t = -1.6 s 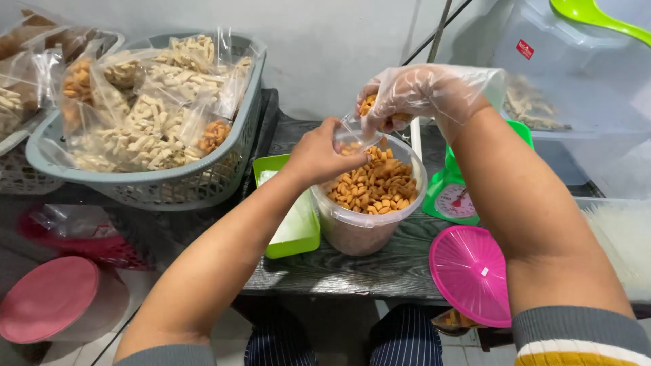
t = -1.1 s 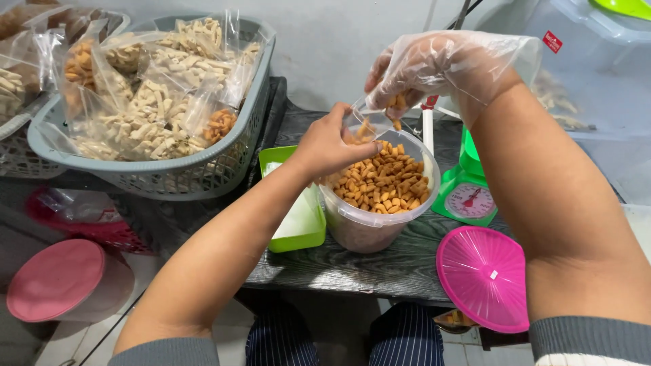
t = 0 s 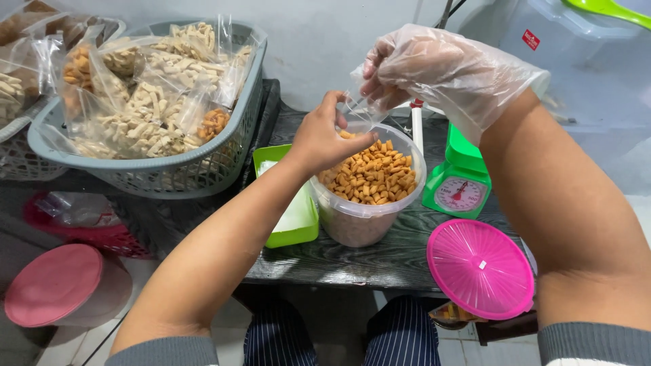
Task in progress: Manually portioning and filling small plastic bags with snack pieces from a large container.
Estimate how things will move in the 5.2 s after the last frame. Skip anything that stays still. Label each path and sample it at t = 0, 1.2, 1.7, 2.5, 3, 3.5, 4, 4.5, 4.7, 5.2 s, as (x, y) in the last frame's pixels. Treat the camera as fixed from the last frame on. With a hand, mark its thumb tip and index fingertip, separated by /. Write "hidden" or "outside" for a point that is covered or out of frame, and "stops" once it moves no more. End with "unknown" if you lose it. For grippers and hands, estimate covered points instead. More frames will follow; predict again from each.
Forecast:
clear plastic snack bag: (346, 132) (306, 156) (308, 160) (338, 153) (341, 138) (345, 134) (345, 132) (346, 126) (343, 123) (337, 117)
left hand: (375, 135)/(347, 99) (335, 147)/(311, 121) (342, 152)/(314, 120) (369, 158)/(342, 121) (370, 144)/(343, 111) (371, 139)/(347, 106) (379, 135)/(350, 110) (375, 130)/(347, 100) (373, 128)/(346, 99) (374, 117)/(336, 80)
right hand: (376, 74)/(369, 78) (348, 207)/(353, 157) (350, 185)/(355, 172) (365, 122)/(359, 112) (360, 103)/(353, 94) (357, 95)/(353, 87) (361, 101)/(345, 83) (359, 85)/(354, 80) (364, 98)/(362, 73) (342, 97)/(353, 101)

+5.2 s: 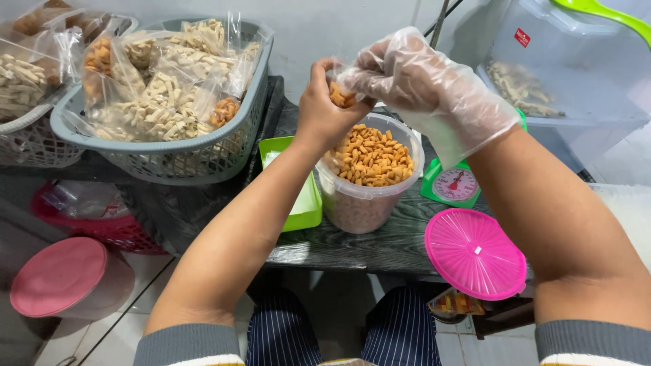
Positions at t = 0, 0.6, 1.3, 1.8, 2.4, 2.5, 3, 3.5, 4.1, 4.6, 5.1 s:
clear plastic snack bag: (342, 100) (355, 93) (353, 117) (313, 147) (309, 166) (309, 169) (319, 159) (329, 135) (331, 132) (326, 116) (339, 117)
handful of orange snack pieces: hidden hidden hidden hidden hidden hidden (381, 138) (372, 99) (361, 90) hidden hidden
left hand: (375, 100)/(340, 67) (373, 111)/(349, 85) (389, 136)/(336, 84) (330, 118)/(306, 106) (331, 143)/(307, 125) (336, 149)/(310, 129) (347, 167)/(319, 137) (354, 143)/(328, 113) (354, 139)/(327, 109) (350, 124)/(322, 93) (372, 126)/(322, 83)
right hand: (346, 80)/(357, 85) (382, 31)/(389, 51) (367, 58)/(387, 74) (354, 187)/(344, 144) (361, 177)/(360, 161) (360, 176)/(357, 160) (374, 152)/(362, 133) (363, 104)/(349, 94) (347, 78)/(342, 76) (347, 46)/(359, 36) (351, 61)/(360, 69)

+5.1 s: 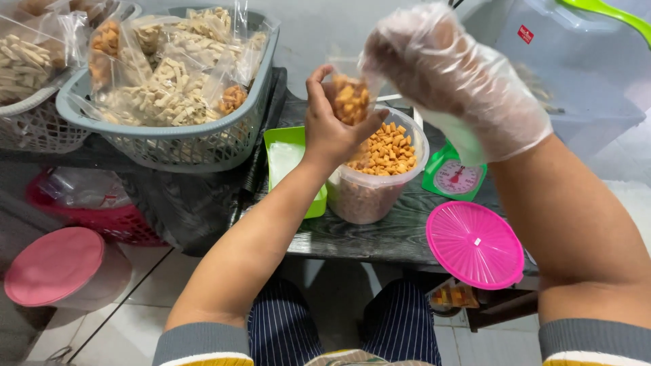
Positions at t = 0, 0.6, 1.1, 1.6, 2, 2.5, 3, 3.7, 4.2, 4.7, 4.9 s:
clear plastic snack bag: (351, 107) (362, 128) (521, 89) (496, 122) (496, 123) (497, 122) (535, 91) (350, 303) (348, 316) stops
left hand: (385, 116)/(334, 73) (388, 160)/(335, 100) (309, 259)/(278, 231) (296, 300)/(280, 281) (297, 300)/(279, 282) (289, 301)/(272, 283) (298, 292)/(284, 273) (336, 283)/(341, 283) (340, 294)/(343, 293) (342, 297)/(344, 298) (340, 297)/(342, 298)
right hand: (366, 50)/(375, 59) (393, 58)/(399, 68) (560, 56)/(576, 69) (559, 112)/(565, 119) (555, 117)/(558, 128) (544, 111)/(543, 127) (610, 68)/(607, 80) (363, 276)/(361, 254) (347, 297)/(346, 292) (345, 297)/(344, 298) (343, 297)/(344, 300)

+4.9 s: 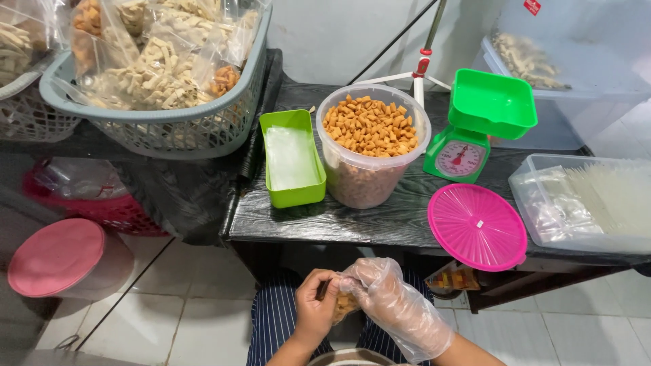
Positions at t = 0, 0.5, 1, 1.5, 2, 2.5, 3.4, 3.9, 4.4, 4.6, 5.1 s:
clear plastic snack bag: (345, 301) (330, 295) (320, 214) (170, 1) (137, 32) stops
clear plastic snack bag: hidden hidden hidden hidden hidden hidden hidden (292, 155) (289, 151) (289, 148) (290, 105)
left hand: (338, 280)/(340, 280) (321, 271)/(324, 274) (254, 266)/(267, 259) (227, 275)/(235, 267) (236, 275)/(244, 267) (273, 275)/(280, 269) (318, 278)/(321, 272) (302, 157)/(281, 141) (290, 159)/(281, 133) (289, 153)/(286, 134) (258, 114)/(257, 101)
right hand: (340, 279)/(342, 282) (333, 285)/(348, 292) (336, 160)/(338, 168) outside outside/(207, 28) (533, 148)/(540, 140) (543, 186)/(547, 179) (405, 227)/(404, 217) (429, 240)/(424, 227) (409, 239)/(409, 227) (433, 236)/(429, 226)

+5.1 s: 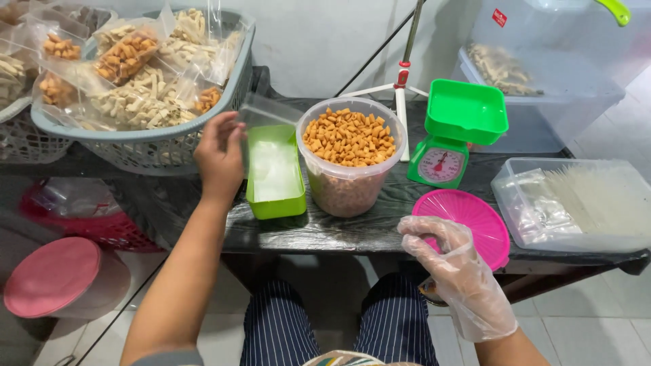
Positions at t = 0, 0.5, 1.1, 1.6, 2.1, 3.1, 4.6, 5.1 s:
clear plastic snack bag: (269, 120) (308, 272) (323, 284) (327, 290) (329, 288) (328, 295) (327, 283) (332, 286)
left hand: (238, 129)/(238, 118) (309, 257)/(308, 227) (352, 301)/(312, 247) (355, 311)/(312, 256) (354, 314)/(321, 256) (351, 317)/(320, 265) (342, 305)/(326, 257) (345, 309)/(341, 256)
right hand: (406, 241)/(403, 231) (333, 263)/(325, 244) (331, 271)/(315, 265) (333, 274)/(316, 279) (328, 272)/(322, 282) (324, 287)/(325, 295) (337, 281)/(343, 271) (339, 290)/(345, 287)

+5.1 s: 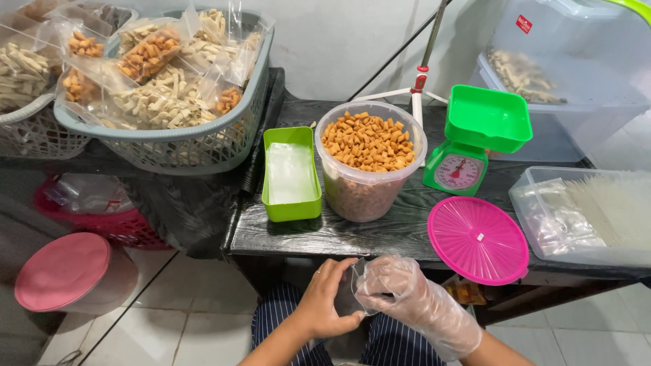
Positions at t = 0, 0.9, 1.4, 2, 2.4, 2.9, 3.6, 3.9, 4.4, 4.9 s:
clear plastic snack bag: (348, 291) (351, 283) (350, 280) (325, 276) (317, 279) (321, 280) (323, 218) (322, 159) (339, 126) (339, 122)
handful of orange snack pieces: hidden hidden hidden hidden hidden hidden (385, 148) (391, 126) (388, 96) (373, 95)
left hand: (360, 315)/(356, 260) (356, 306)/(350, 255) (371, 314)/(348, 243) (343, 280)/(328, 247) (335, 284)/(320, 248) (339, 285)/(323, 248) (349, 236)/(329, 188) (349, 167)/(321, 127) (367, 136)/(346, 98) (367, 124)/(350, 88)
right hand: (357, 295)/(363, 292) (367, 295)/(354, 278) (374, 275)/(356, 265) (374, 154)/(378, 132) (337, 165)/(325, 137) (335, 165)/(332, 149) (366, 150)/(354, 134) (377, 130)/(364, 120) (376, 103)/(362, 93) (366, 87)/(361, 73)

